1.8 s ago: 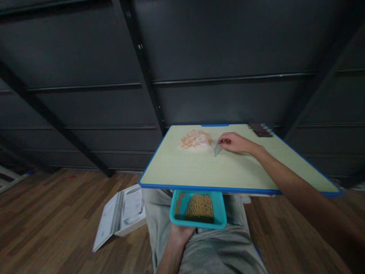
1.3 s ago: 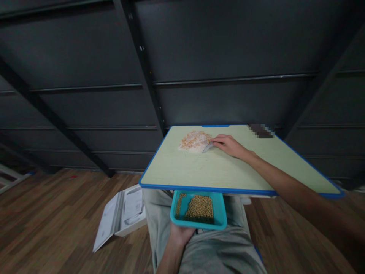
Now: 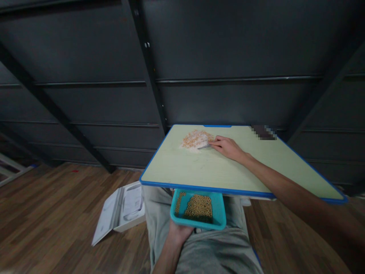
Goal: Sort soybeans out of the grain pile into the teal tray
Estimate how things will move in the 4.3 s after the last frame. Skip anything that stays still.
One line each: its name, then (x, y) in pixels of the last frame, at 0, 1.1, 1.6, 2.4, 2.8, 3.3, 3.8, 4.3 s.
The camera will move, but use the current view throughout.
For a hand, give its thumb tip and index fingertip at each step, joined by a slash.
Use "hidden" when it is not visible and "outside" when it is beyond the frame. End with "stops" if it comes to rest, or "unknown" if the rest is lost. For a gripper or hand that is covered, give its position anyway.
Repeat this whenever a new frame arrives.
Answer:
clear plastic protractor: (205, 145) (205, 142) (206, 146) (205, 155) (201, 150) (199, 143) stops
right hand: (212, 146)/(206, 144) (213, 141)/(208, 140) (214, 146)/(208, 147) (212, 155)/(208, 157) (209, 150)/(205, 152) (206, 144)/(205, 147) (206, 141)/(204, 143) (207, 141)/(205, 143)

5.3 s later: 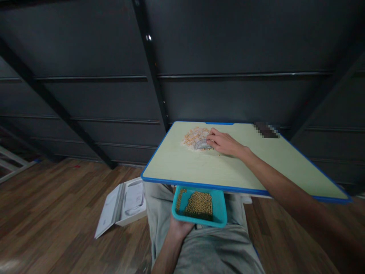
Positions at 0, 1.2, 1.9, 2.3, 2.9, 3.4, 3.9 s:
clear plastic protractor: (201, 144) (201, 147) (201, 150) (200, 152) (198, 154) (198, 155) (197, 158)
right hand: (208, 142)/(209, 145) (207, 144)/(207, 147) (206, 147)/(207, 150) (205, 148)/(206, 151) (203, 149)/(205, 153) (203, 152)/(208, 155) (202, 157)/(208, 160)

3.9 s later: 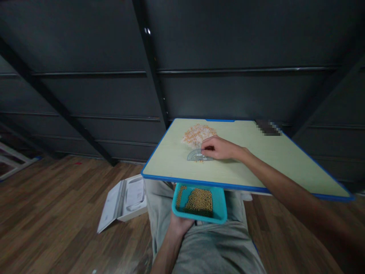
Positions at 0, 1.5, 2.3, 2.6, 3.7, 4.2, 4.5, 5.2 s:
clear plastic protractor: (197, 155) (206, 142) (209, 149) (209, 148) (208, 148) (207, 150) stops
right hand: (203, 154)/(208, 158) (212, 141)/(215, 145) (213, 147)/(215, 150) (212, 147)/(214, 149) (211, 147)/(214, 150) (211, 149)/(215, 151) stops

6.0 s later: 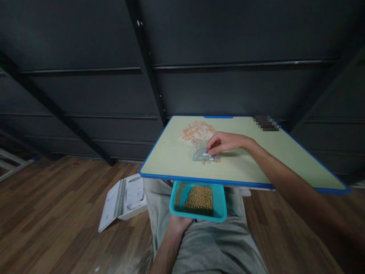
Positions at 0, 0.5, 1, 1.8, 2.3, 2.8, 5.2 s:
teal plastic tray: (198, 200) (198, 200) (199, 203) (211, 204) (205, 203) (198, 199) (198, 199)
clear plastic protractor: (204, 155) (202, 160) (195, 169) (212, 172) (196, 144) (197, 137) (198, 130)
left hand: (184, 192)/(190, 190) (184, 190)/(192, 188) (186, 191)/(195, 187) (198, 193)/(204, 184) (193, 195)/(197, 194) (184, 189)/(192, 185) (182, 187)/(193, 182)
right hand: (209, 156)/(209, 157) (207, 161)/(207, 162) (201, 169)/(200, 168) (217, 172)/(217, 174) (201, 144)/(204, 147) (200, 136)/(199, 138) (204, 129)/(199, 130)

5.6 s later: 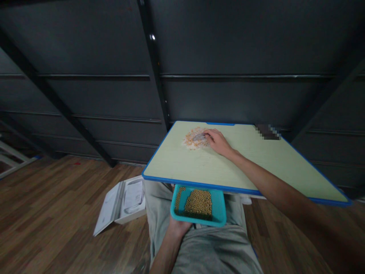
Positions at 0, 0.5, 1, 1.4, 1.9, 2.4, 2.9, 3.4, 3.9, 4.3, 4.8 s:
clear plastic protractor: (200, 137) (199, 137) (197, 140) (195, 141) (194, 142) (193, 143) (192, 145) (191, 147) (189, 148) stops
right hand: (206, 136)/(201, 136) (207, 136)/(201, 135) (203, 139)/(197, 138) (201, 140)/(195, 139) (201, 141)/(194, 140) (200, 141)/(194, 140) (198, 144)/(192, 143) (197, 146)/(191, 145) (196, 147)/(190, 146) stops

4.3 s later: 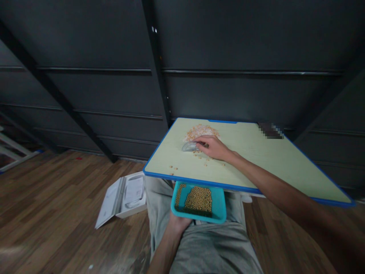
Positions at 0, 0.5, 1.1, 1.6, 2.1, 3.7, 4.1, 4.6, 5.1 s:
teal plastic tray: (199, 201) (199, 201) (199, 201) (196, 197) (187, 197) (177, 195) (184, 197) (197, 200) hidden
clear plastic protractor: (190, 146) (189, 147) (189, 150) (190, 153) (186, 166) (172, 171) (197, 145) (209, 160) (204, 169)
left hand: (184, 192)/(191, 189) (184, 192)/(191, 189) (186, 195)/(190, 191) (181, 189)/(189, 186) (173, 193)/(182, 188) (163, 190)/(174, 181) (167, 193)/(178, 187) (184, 196)/(190, 186) unknown
right hand: (197, 145)/(191, 144) (197, 146)/(190, 144) (197, 149)/(192, 148) (199, 154)/(200, 157) (195, 167)/(197, 169) (178, 171)/(175, 172) (205, 146)/(203, 149) (219, 164)/(214, 165) (216, 173)/(210, 172)

